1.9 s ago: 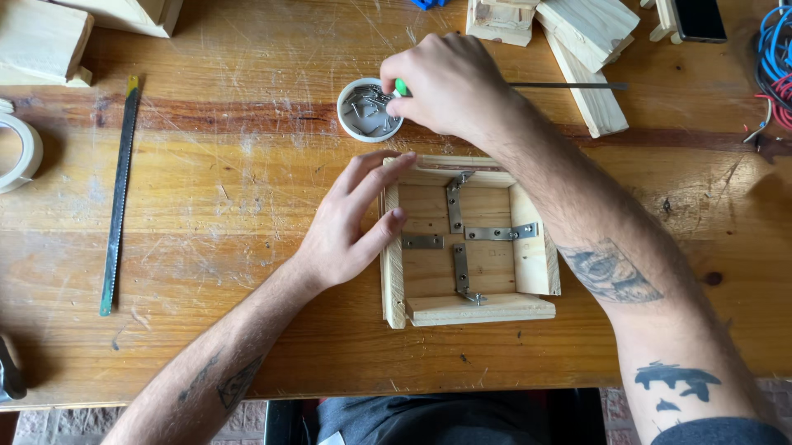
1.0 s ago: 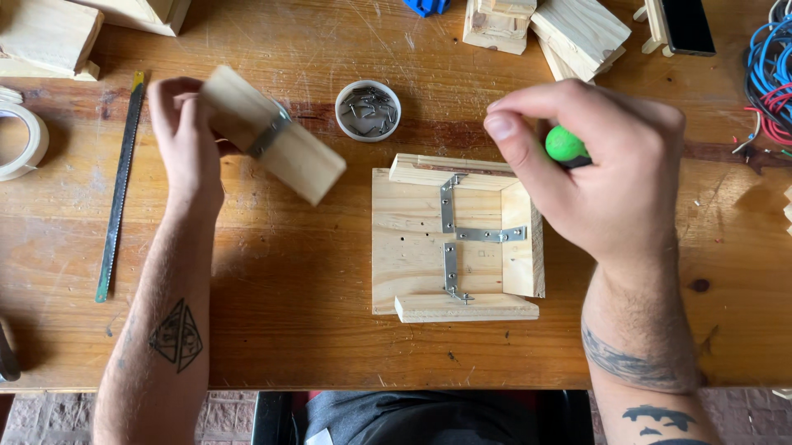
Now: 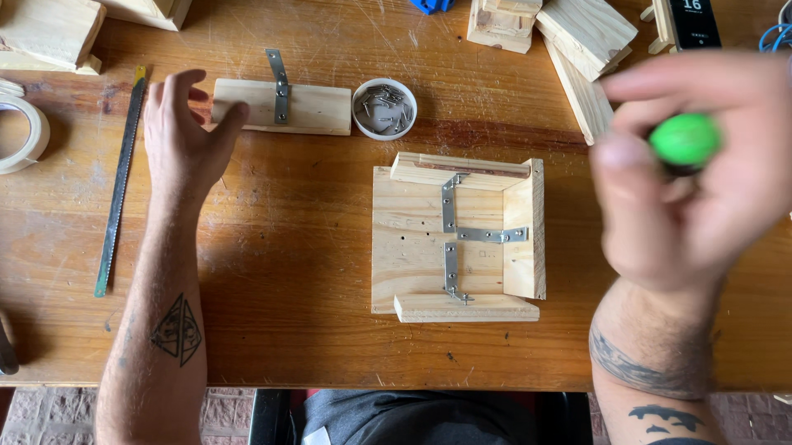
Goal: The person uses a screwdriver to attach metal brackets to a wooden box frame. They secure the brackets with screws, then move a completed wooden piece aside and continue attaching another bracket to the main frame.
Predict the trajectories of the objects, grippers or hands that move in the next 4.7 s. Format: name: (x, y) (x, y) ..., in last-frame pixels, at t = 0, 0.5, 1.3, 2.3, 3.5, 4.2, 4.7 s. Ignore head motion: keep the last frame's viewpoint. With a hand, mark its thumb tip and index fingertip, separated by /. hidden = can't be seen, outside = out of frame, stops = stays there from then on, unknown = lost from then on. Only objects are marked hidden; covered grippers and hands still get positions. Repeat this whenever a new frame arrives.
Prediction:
green and black screwdriver: (684, 143) (698, 190) (711, 188) (639, 170) (462, 217) (461, 218) (460, 240)
wooden box frame with brackets: (459, 239) (460, 238) (477, 245) (469, 239) (423, 241) stops
wooden panel with metal bracket: (459, 171) (461, 171) (415, 238) (417, 272) (368, 258) (370, 258) (366, 252)
left hand: (241, 111)/(206, 79) (409, 206)/(401, 146) (355, 274)/(374, 267) (382, 189)/(370, 185) (381, 214)/(377, 206) (377, 202)/(376, 213) (365, 202)/(406, 190)
right hand: (618, 132)/(625, 83) (629, 178)/(640, 130) (617, 183)/(639, 132) (580, 187)/(616, 130) (425, 234)/(452, 200) (417, 238)/(454, 196) (439, 251)/(463, 209)

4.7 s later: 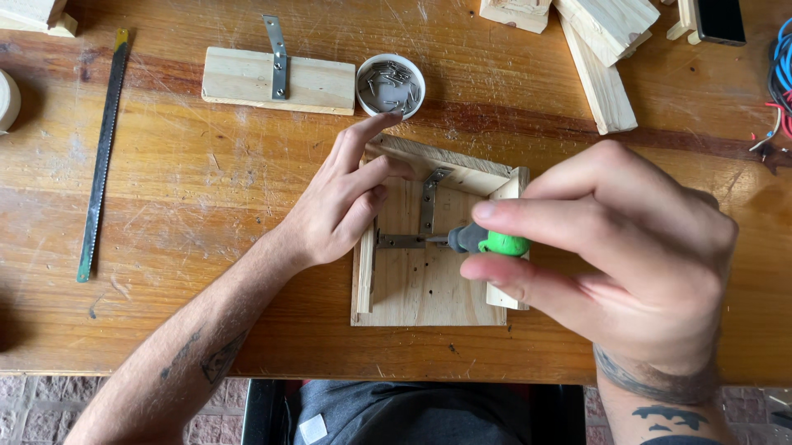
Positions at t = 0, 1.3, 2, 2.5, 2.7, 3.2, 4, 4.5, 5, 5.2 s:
green and black screwdriver: (480, 240) (476, 239) (473, 229) (477, 239) (469, 230) (454, 246) (460, 246) (470, 251) (480, 211) (453, 221)
left hand: (369, 190)/(412, 178) (371, 190)/(392, 194) (372, 189)/(390, 195) (369, 190)/(392, 193) (370, 190)/(394, 191) stops
right hand: (456, 250)/(486, 206) (487, 280)/(485, 240) (484, 265)/(474, 227) (520, 237)/(468, 213) (485, 246)/(480, 197) (502, 265)/(460, 233) (483, 271)/(472, 231) (478, 293)/(460, 276) (489, 226)/(487, 205) (466, 229)/(471, 202)

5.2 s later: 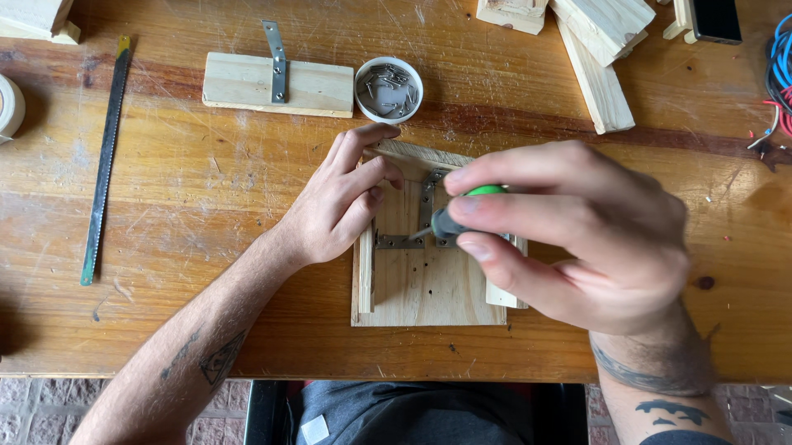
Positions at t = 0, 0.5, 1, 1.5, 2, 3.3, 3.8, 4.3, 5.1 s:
green and black screwdriver: (450, 220) (440, 234) (431, 224) (432, 240) (428, 237) (432, 231) (430, 231) (437, 234) (439, 227)
right hand: (464, 227)/(468, 201) (424, 252)/(441, 209) (437, 228)/(434, 189) (456, 255)/(444, 215) (468, 240)/(430, 215) (457, 250)/(449, 225) (458, 269)/(430, 241) (482, 236)/(450, 218) (459, 262)/(444, 243)

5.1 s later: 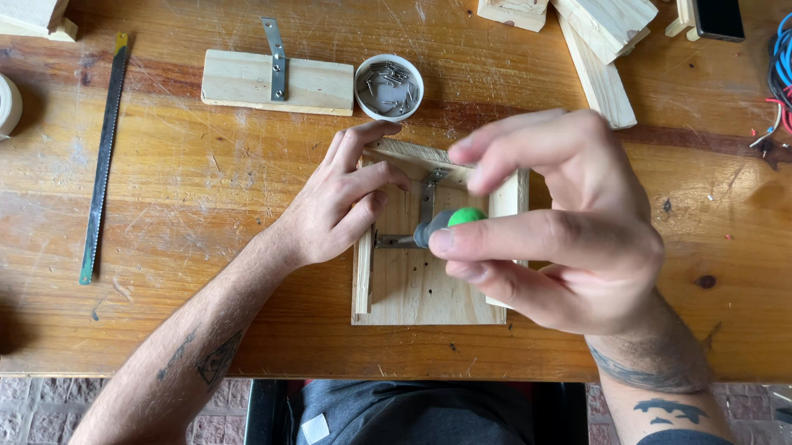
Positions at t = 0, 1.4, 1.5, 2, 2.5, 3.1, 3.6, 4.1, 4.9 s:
green and black screwdriver: (442, 226) (434, 220) (434, 222) (527, 201) (535, 200) (520, 202) (531, 50) (438, 106) (493, 204)
right hand: (462, 261)/(447, 242) (471, 256)/(437, 222) (455, 247)/(442, 225) (557, 211)/(560, 156) (418, 248)/(443, 234) (438, 232)/(427, 232) (422, 57)/(413, 58) (412, 122)/(424, 120) (415, 233)/(415, 237)

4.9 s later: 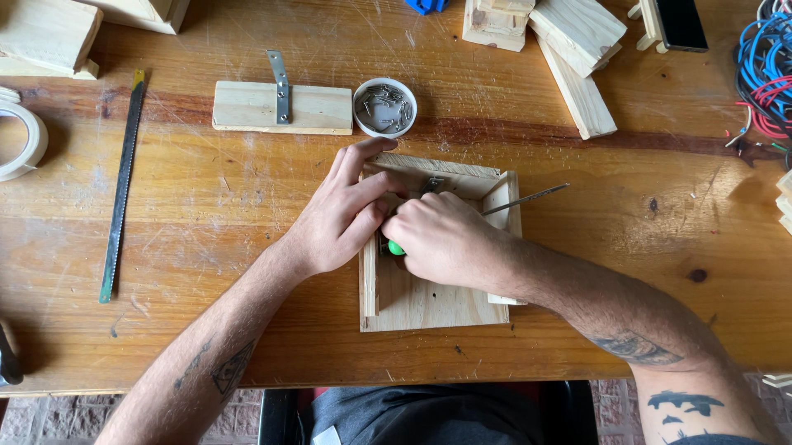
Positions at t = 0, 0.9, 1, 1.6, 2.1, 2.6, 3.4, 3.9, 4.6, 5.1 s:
green and black screwdriver: (488, 211) (497, 219) (494, 222) (498, 220) (504, 219) (522, 90) (449, 85) (649, 178) (623, 183) (621, 183)
wooden panel with metal bracket: (370, 248) (370, 248) (370, 248) (370, 248) (370, 248) (370, 248) (371, 247) (305, 200) (268, 161) (288, 145)
left hand: (378, 203)/(405, 196) (381, 203)/(406, 202) (381, 203)/(404, 203) (381, 205)/(404, 200) (380, 205)/(403, 199) (383, 212)/(382, 174) (381, 202)/(367, 184) (271, 148)/(301, 124) (243, 194)/(234, 127) (270, 186)/(244, 120)
right hand: (416, 242)/(416, 246) (431, 245)/(422, 245) (427, 244)/(419, 247) (428, 249)/(427, 249) (430, 246)/(417, 235) (404, 113)/(407, 102) (403, 73)/(417, 74) (620, 134)/(629, 140) (595, 146)/(606, 150) (592, 146)/(602, 151)

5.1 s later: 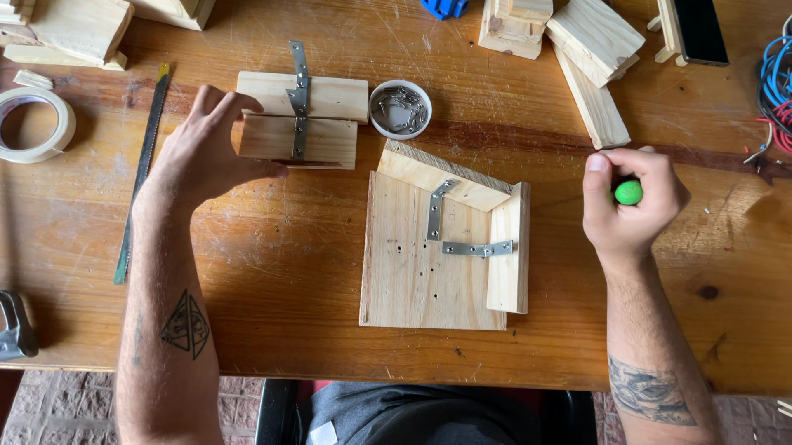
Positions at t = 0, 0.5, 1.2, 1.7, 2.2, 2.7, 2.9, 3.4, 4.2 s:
green and black screwdriver: (627, 193) (606, 203) (690, 175) (572, 176) (518, 166) (517, 159) (511, 161) (500, 156) (510, 147)
left hand: (279, 180)/(258, 115) (400, 196)/(397, 125) (394, 186)/(395, 150) (444, 244)/(435, 165) (438, 243)/(434, 164) (432, 243)/(438, 168) (437, 242)/(437, 165) stops
right hand: (599, 155)/(609, 160) (576, 167)/(586, 170) (663, 166)/(713, 146) (544, 166)/(624, 145) (498, 165)/(548, 145) (486, 167)/(537, 129) (502, 163)/(533, 122) (526, 163)/(535, 109) (556, 128)/(559, 111)

